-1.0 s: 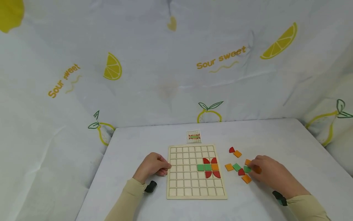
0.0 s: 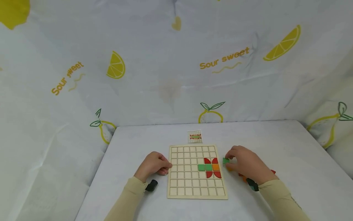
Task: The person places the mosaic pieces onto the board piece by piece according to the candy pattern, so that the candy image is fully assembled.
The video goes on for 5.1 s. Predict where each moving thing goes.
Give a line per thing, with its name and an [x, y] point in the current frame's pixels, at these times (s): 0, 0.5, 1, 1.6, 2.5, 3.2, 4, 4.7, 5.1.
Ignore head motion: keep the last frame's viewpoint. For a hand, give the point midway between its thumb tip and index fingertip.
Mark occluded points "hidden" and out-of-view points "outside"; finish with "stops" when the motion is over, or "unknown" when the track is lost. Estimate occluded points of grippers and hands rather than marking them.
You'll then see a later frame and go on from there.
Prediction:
green square tile: [226, 161] [199, 163] [195, 166] stops
green square tile: [237, 167] [237, 167] [237, 167] [237, 167] [237, 167] [236, 164] [207, 161] [188, 166] [188, 166]
right hand: [231, 165] [204, 166] [199, 169] [200, 169] [242, 167] [242, 165] [212, 163] [194, 168] [193, 169]

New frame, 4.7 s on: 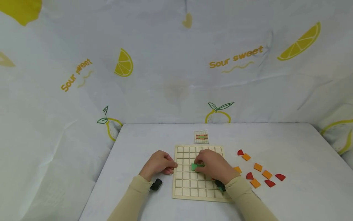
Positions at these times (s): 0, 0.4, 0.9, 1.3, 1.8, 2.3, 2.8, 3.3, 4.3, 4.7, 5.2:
orange square tile: [258, 167] [258, 167] [258, 167] [258, 167] [258, 167] [258, 167] [258, 167] [236, 160] [208, 161] stops
right hand: [200, 169] [199, 170] [199, 169] [223, 166] [260, 167] [265, 170] [264, 170] [240, 163] [213, 164] stops

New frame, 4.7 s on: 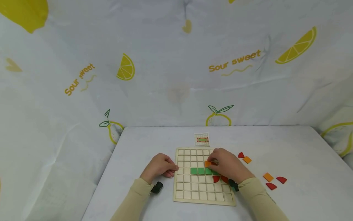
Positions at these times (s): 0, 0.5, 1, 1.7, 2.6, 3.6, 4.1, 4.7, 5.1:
orange square tile: [268, 177] [268, 177] [268, 176] [267, 176] [267, 175] [212, 176] [209, 177] stops
right hand: [213, 166] [213, 167] [243, 169] [272, 180] [271, 178] [217, 179] [215, 181] [215, 182] [227, 172]

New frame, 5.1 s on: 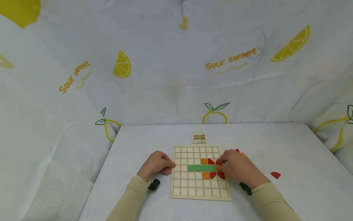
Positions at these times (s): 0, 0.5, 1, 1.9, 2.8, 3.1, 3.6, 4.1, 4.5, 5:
orange square tile: [243, 155] [242, 156] [242, 156] [231, 154] [199, 160] stops
right hand: [223, 169] [250, 161] [249, 159] [237, 158] [204, 162] [203, 163] [203, 164] [218, 161] [248, 174] [258, 186]

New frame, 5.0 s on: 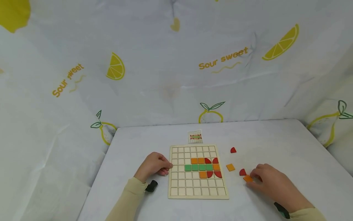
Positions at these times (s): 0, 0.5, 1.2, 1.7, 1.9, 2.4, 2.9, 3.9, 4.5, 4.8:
orange square tile: [248, 179] [248, 179] [209, 168] [196, 173] stops
red quarter-circle tile: [233, 150] [233, 150] [233, 150] [233, 150] [233, 150] [233, 150] [233, 150] [233, 150] [230, 150] [215, 149]
right hand: [254, 183] [254, 183] [215, 173] [202, 176] [202, 177] [201, 178] [202, 176] [239, 151] [236, 152] [221, 152]

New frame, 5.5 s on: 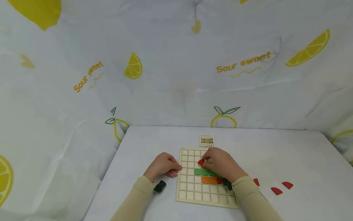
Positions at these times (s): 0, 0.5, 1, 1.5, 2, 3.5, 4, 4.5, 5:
right hand: [207, 164] [204, 167] [204, 167] [203, 167] [229, 172] [295, 199] [286, 195] [260, 186] [258, 184]

